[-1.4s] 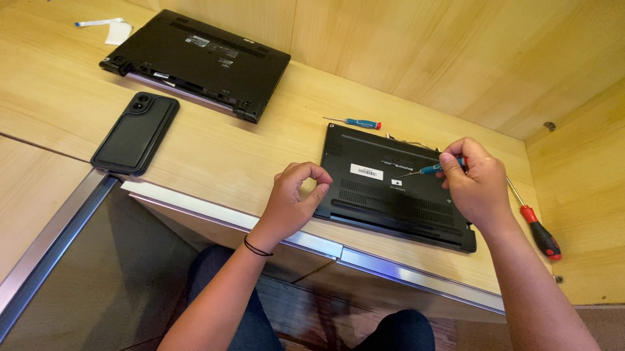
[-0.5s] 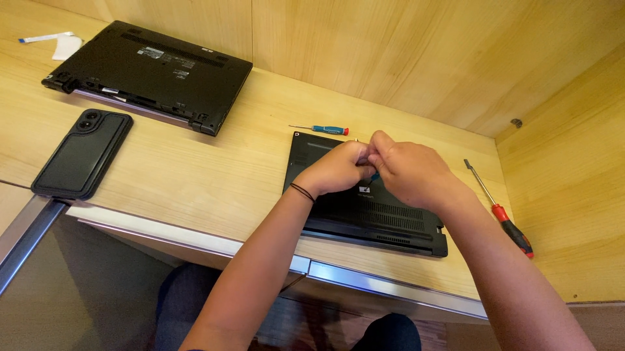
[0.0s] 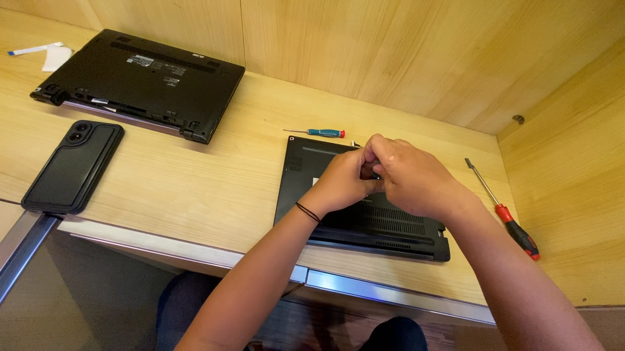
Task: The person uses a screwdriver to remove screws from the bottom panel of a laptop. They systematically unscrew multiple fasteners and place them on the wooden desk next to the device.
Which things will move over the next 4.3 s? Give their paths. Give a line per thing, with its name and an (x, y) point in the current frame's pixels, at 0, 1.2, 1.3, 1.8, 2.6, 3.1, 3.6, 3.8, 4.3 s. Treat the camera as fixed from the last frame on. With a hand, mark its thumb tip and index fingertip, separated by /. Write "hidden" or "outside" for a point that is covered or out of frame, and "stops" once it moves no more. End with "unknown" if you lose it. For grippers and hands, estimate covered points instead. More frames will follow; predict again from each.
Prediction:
small blue precision screwdriver with red cap: (372, 172) (378, 175) (383, 172) (383, 173) (388, 178) (422, 182) (410, 183) (403, 182) (402, 181)
left hand: (386, 188)/(378, 177) (386, 188)/(376, 174) (381, 188)/(373, 181) (381, 189)/(376, 176) (366, 182)/(372, 175) (362, 197)/(363, 192) (364, 182)/(362, 179) (361, 176)/(362, 178) (364, 168)/(369, 171)
right hand: (377, 171)/(375, 165) (388, 168)/(384, 170) (395, 173)/(380, 167) (383, 173)/(379, 175) (395, 169)/(396, 171) (443, 173)/(434, 173) (424, 172)/(418, 176) (417, 169)/(411, 175) (417, 168)/(411, 175)

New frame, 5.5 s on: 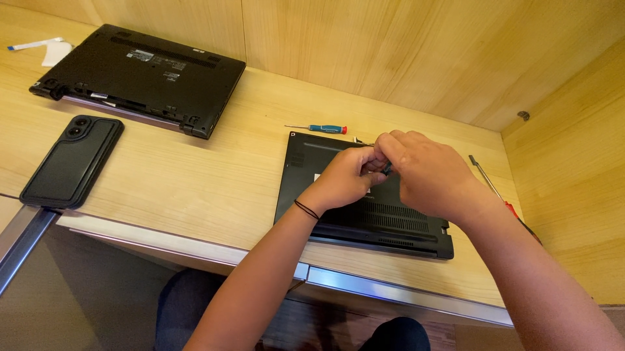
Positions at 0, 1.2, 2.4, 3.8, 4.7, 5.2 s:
small blue precision screwdriver with red cap: (387, 169) (435, 182) (433, 187) (398, 193) (407, 192) (406, 188)
left hand: (385, 179)/(385, 174) (366, 195)/(365, 182) (367, 194)/(374, 195) (364, 189)/(366, 187) (359, 179)/(363, 182) (360, 181)/(363, 183)
right hand: (400, 169)/(390, 166) (452, 179)/(450, 179) (455, 180)/(446, 188) (404, 200)/(395, 188) (419, 195)/(410, 188) (416, 191)/(409, 185)

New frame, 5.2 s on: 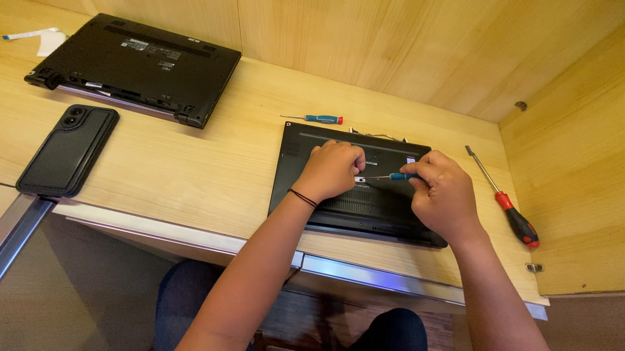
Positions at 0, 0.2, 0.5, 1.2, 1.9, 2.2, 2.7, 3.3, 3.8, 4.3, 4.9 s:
small blue precision screwdriver with red cap: (399, 176) (397, 178) (395, 175) (370, 160) (373, 159) (367, 155) (366, 155) (362, 159) (373, 151) (409, 157) (389, 163)
left hand: (354, 171)/(357, 173) (356, 173)/(358, 175) (355, 177)/(358, 177) (362, 148)/(370, 155) (384, 171)/(386, 163) (378, 166)/(380, 162) (378, 163)/(372, 154) (377, 170)/(364, 163) (368, 165)/(367, 157) (363, 160)/(368, 143) (338, 162)/(344, 153)
right hand: (410, 179)/(403, 173) (409, 179)/(401, 173) (406, 176)/(400, 170) (378, 164)/(375, 157) (384, 145)/(387, 147) (379, 152)/(380, 151) (382, 155)/(376, 153) (370, 159)/(365, 156) (366, 166)/(372, 155) (423, 148)/(420, 150) (409, 155)/(407, 153)

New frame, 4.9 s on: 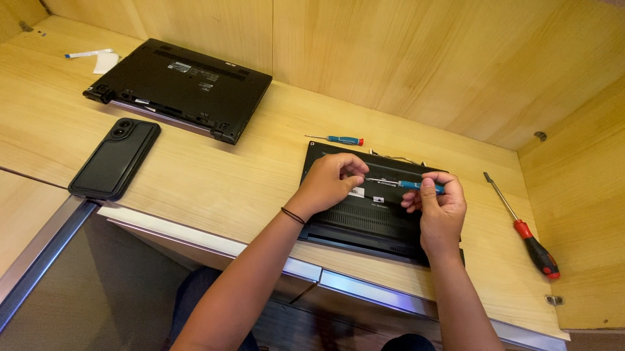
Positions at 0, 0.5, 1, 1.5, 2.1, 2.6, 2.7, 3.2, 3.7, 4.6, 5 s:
small blue precision screwdriver with red cap: (409, 184) (353, 164) (314, 152) (299, 150) (302, 149) (304, 151) (305, 152) (304, 151) (308, 144) (304, 148) (301, 148)
left hand: (360, 180)/(366, 173) (284, 155)/(285, 155) (271, 157)/(276, 155) (277, 141)/(281, 139) (314, 158)/(317, 150) (314, 163)/(314, 159) (318, 164)/(313, 152) (316, 161)/(313, 158) (315, 158)/(310, 148) (317, 159)/(307, 144) (316, 159)/(306, 143)
right hand: (429, 178)/(427, 175) (362, 154)/(366, 149) (316, 146)/(316, 140) (292, 130)/(306, 139) (292, 131)/(307, 148) (299, 137)/(311, 145) (300, 144)/(303, 146) (296, 137)/(317, 138) (295, 140)/(306, 139) (292, 135)/(310, 122) (291, 136)/(307, 123)

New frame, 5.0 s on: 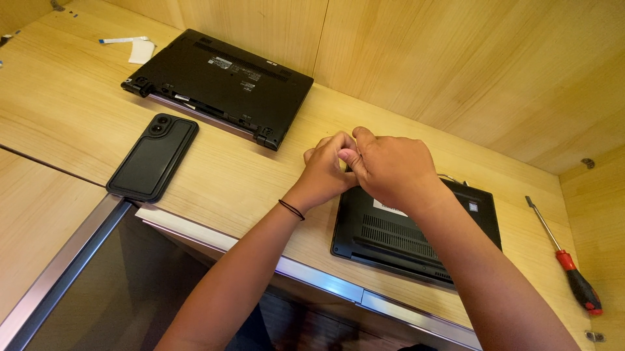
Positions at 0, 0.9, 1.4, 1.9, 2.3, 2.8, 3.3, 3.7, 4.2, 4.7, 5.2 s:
small blue precision screwdriver with red cap: (352, 164) (354, 164) (353, 166) (403, 171) (417, 195) (400, 191) (386, 193) (377, 190) (375, 188) (377, 189) (394, 179)
left hand: (364, 176)/(354, 158) (357, 172)/(359, 167) (364, 177)/(353, 160) (344, 185)/(344, 183) (346, 187)/(346, 187) (348, 182)/(345, 183) (349, 180)/(351, 173) (346, 168)/(347, 165) (343, 181)/(347, 177) (349, 184)/(349, 181) (341, 161)/(344, 160)
right hand: (348, 154)/(361, 138) (354, 152)/(362, 133) (353, 153)/(362, 133) (429, 150)/(413, 143) (450, 179)/(433, 173) (415, 197)/(411, 182) (397, 207)/(389, 189) (387, 202)/(377, 185) (385, 200)/(374, 184) (386, 200)/(376, 185) (410, 189)/(397, 177)

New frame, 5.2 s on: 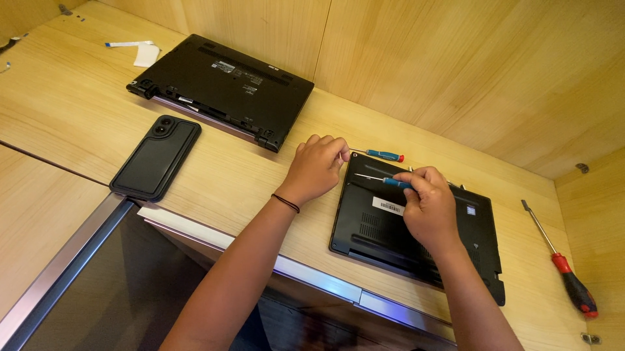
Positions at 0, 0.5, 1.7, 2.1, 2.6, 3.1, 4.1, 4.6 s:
small blue precision screwdriver with red cap: (393, 181) (374, 177) (375, 173) (372, 171) (369, 171) (361, 170) (362, 149) (366, 151)
left hand: (340, 163)/(343, 163) (343, 170)/(346, 172) (342, 181)/(347, 180) (345, 175)/(350, 175) (349, 175)/(354, 173) (366, 183)/(360, 169) (364, 165)/(356, 157) (366, 168)/(359, 159)
right hand: (408, 191)/(396, 179) (403, 186)/(380, 175) (405, 181)/(379, 169) (403, 176)/(378, 166) (396, 175)/(372, 165) (359, 158)/(366, 153) (356, 150)/(362, 125) (362, 153)/(369, 127)

